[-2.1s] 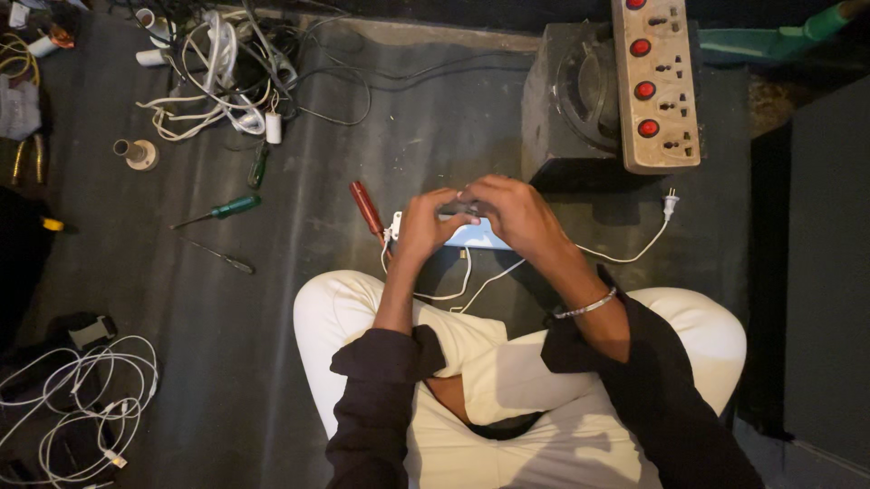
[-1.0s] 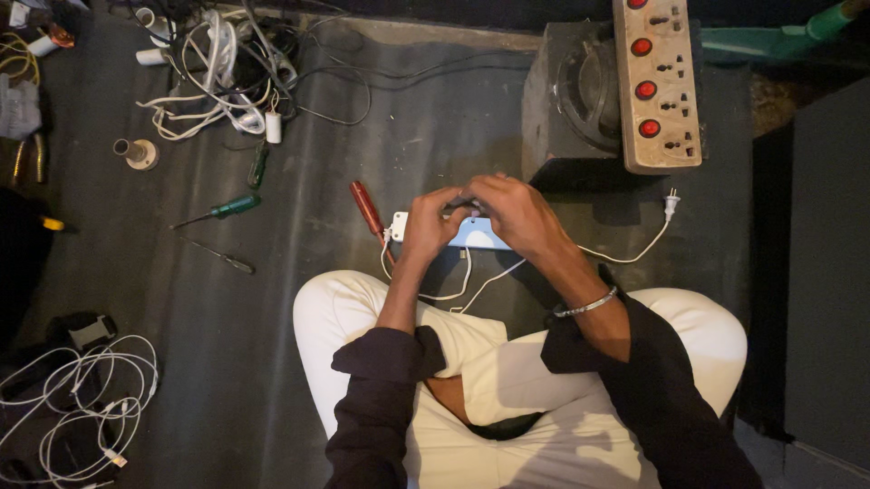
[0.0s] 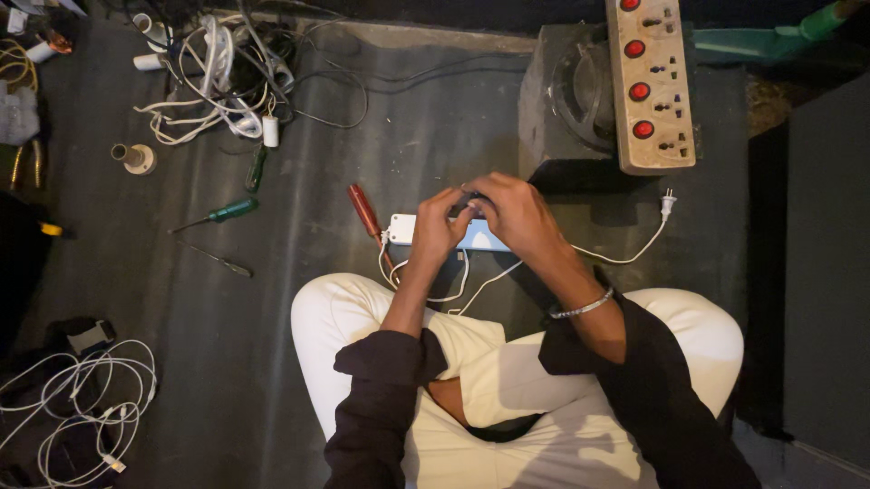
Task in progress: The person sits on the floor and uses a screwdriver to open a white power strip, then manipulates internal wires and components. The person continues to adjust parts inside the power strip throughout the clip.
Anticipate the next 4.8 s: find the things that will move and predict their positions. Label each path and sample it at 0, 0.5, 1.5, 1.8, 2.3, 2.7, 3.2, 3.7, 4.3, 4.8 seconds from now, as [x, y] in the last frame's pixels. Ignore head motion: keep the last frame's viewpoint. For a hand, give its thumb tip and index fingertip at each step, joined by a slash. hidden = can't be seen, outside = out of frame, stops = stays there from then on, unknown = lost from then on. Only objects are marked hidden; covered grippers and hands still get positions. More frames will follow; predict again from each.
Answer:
right hand: [476, 203]/[468, 185] [483, 203]/[472, 193] [478, 200]/[486, 192] [483, 205]/[493, 192] [480, 210]/[472, 197] [496, 212]/[481, 204] [491, 209]/[475, 193] [480, 209]/[480, 197] [472, 203]/[487, 197] [471, 206]/[482, 196]

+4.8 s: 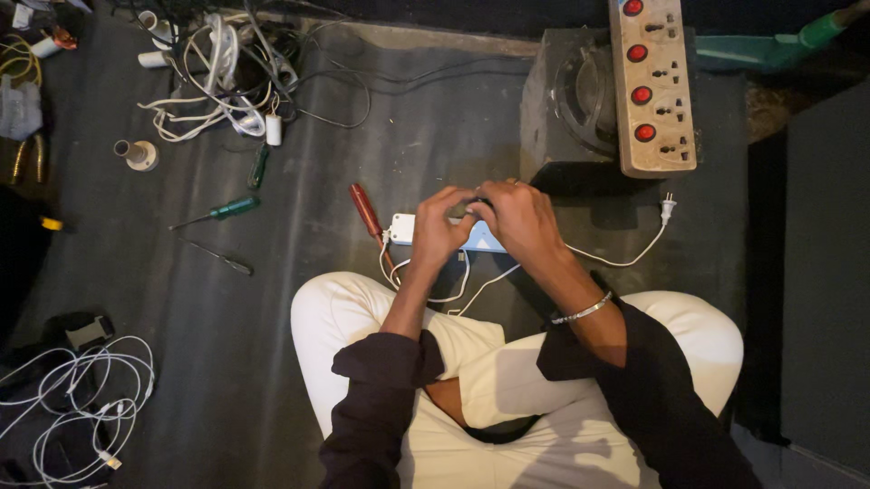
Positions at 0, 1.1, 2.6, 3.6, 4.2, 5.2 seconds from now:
white and blue power strip with cord: [464, 235] [464, 235] [467, 224] [504, 217] [517, 226] [501, 204]
green-handled screwdriver: [472, 205] [475, 206] [492, 161] [501, 179] [495, 186] [506, 176]
left hand: [472, 212]/[474, 192] [476, 210]/[474, 193] [422, 229]/[438, 192] [442, 220]/[450, 185] [455, 225]/[458, 179] [429, 189]/[434, 161]
right hand: [473, 206]/[484, 196] [486, 205]/[479, 197] [484, 186]/[488, 180] [489, 190]/[486, 179] [480, 197]/[481, 183] [491, 181]/[493, 170]

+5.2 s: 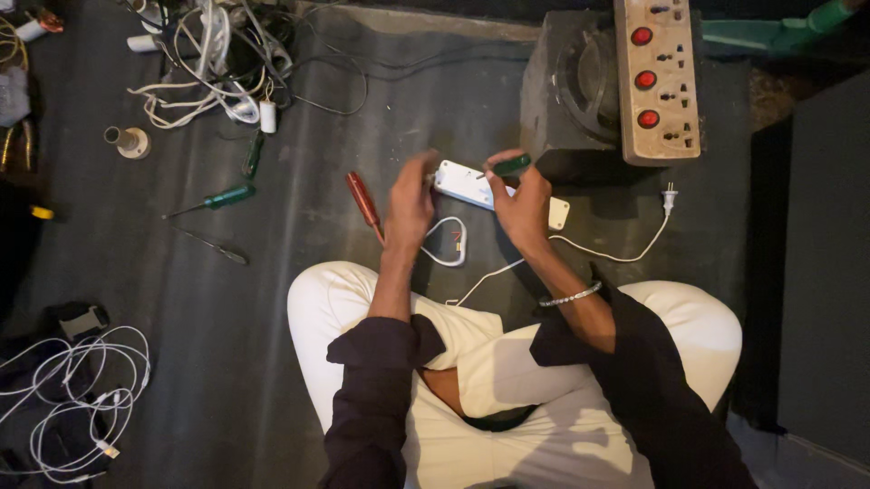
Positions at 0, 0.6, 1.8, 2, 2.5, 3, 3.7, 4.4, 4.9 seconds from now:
white and blue power strip with cord: [500, 196] [504, 197] [505, 203] [496, 181] [501, 225] [504, 211] [511, 209] [510, 216] [512, 217]
green-handled screwdriver: [506, 167] [479, 217] [504, 220] [504, 191] [502, 209] [502, 203] [499, 203] [494, 211] [496, 211]
left hand: [427, 180]/[432, 151] [420, 206]/[419, 185] [345, 166]/[379, 178] [339, 168]/[371, 174] [364, 168]/[377, 159] [412, 181]/[413, 164] [436, 187]/[442, 165] [447, 175]/[438, 168] [450, 183]/[441, 168]
right hand: [490, 171]/[493, 160] [458, 231]/[476, 231] [511, 218]/[505, 184] [500, 207]/[505, 166] [510, 245]/[513, 219] [500, 231]/[512, 200] [507, 214]/[504, 197] stops

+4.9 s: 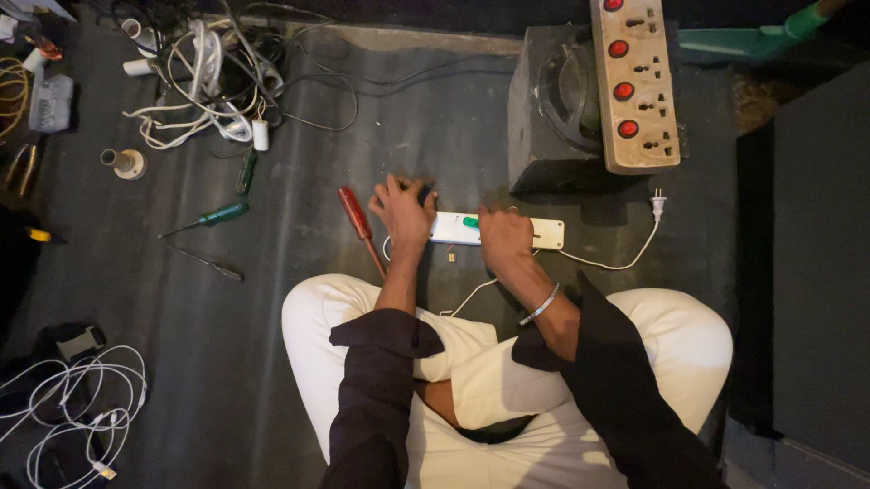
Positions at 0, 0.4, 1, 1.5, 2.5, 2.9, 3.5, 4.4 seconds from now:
green-handled screwdriver: [480, 224] [480, 222] [481, 217] [479, 218] [481, 218] [485, 218] [461, 177] [455, 188]
left hand: [434, 198]/[424, 184] [423, 184]/[421, 179] [424, 209]/[423, 208] [431, 213]/[430, 209] [426, 217]/[427, 209] [436, 225]/[429, 215] [449, 236]/[441, 221] [450, 234]/[440, 217]
right hand: [491, 231]/[486, 216] [495, 225]/[492, 223] [496, 223]/[492, 220] [495, 225]/[493, 223] [496, 225]/[494, 224] [492, 239]/[494, 224] [464, 186]/[461, 176] [457, 194]/[460, 178]

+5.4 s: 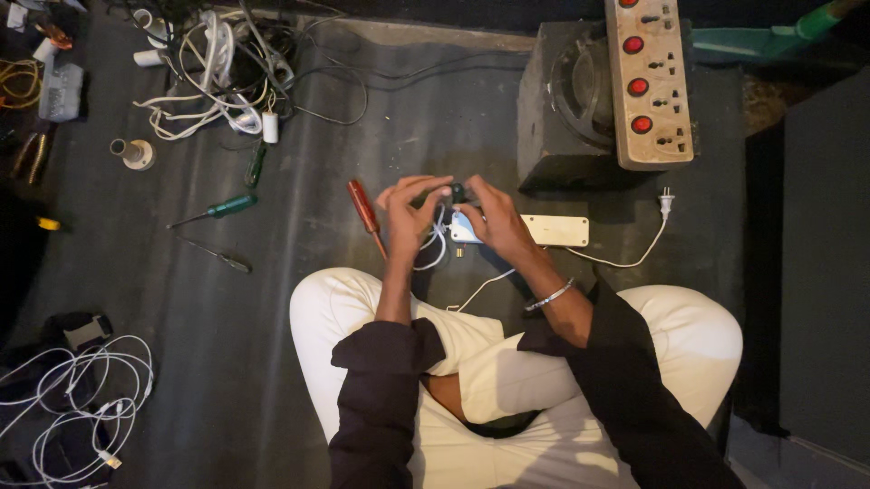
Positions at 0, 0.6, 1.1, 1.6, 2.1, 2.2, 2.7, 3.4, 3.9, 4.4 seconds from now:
left hand: [448, 194]/[446, 180] [468, 201]/[455, 184] [469, 200]/[457, 186] [467, 201]/[455, 178] [472, 199]/[459, 187] [471, 202]/[449, 182] [461, 200]/[438, 167] [466, 206]/[459, 200] [460, 205]/[460, 190] [457, 203]/[449, 168]
right hand: [457, 207]/[466, 191] [463, 214]/[471, 202] [461, 207]/[462, 189] [466, 208]/[464, 175] [471, 212]/[462, 182] [473, 209]/[460, 179] [476, 208]/[456, 187] [460, 209]/[476, 198] [487, 216]/[463, 186] [479, 207]/[450, 189]

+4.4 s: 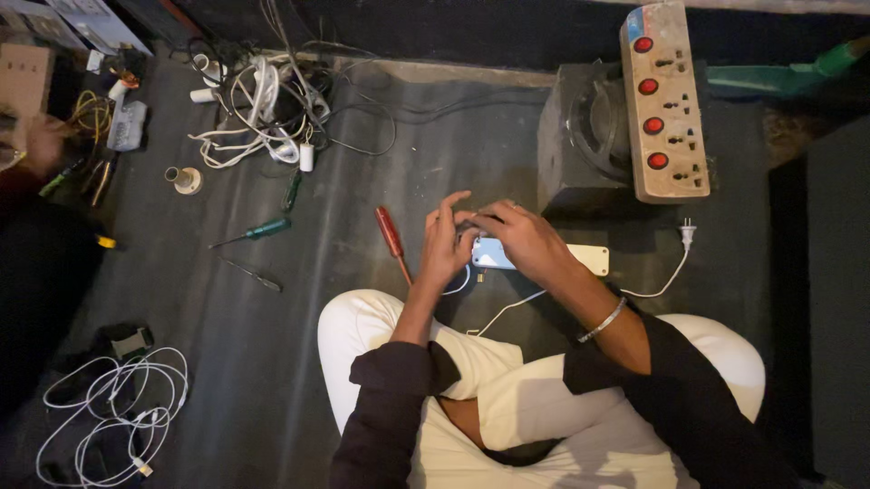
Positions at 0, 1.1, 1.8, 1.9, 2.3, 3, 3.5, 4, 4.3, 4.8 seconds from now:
left hand: [475, 230]/[467, 196] [474, 233]/[474, 218] [475, 235]/[473, 221] [476, 232]/[473, 216] [476, 233]/[477, 215] [478, 232]/[479, 215] [476, 233]/[479, 211] [475, 232]/[474, 216] stops
right hand: [496, 233]/[467, 216] [470, 231]/[487, 226] [491, 239]/[473, 216] [494, 237]/[474, 218] [491, 239]/[477, 219] [489, 232]/[490, 223] [479, 230]/[487, 222] [474, 230]/[491, 222] [469, 236]/[482, 224] [484, 240]/[467, 228]

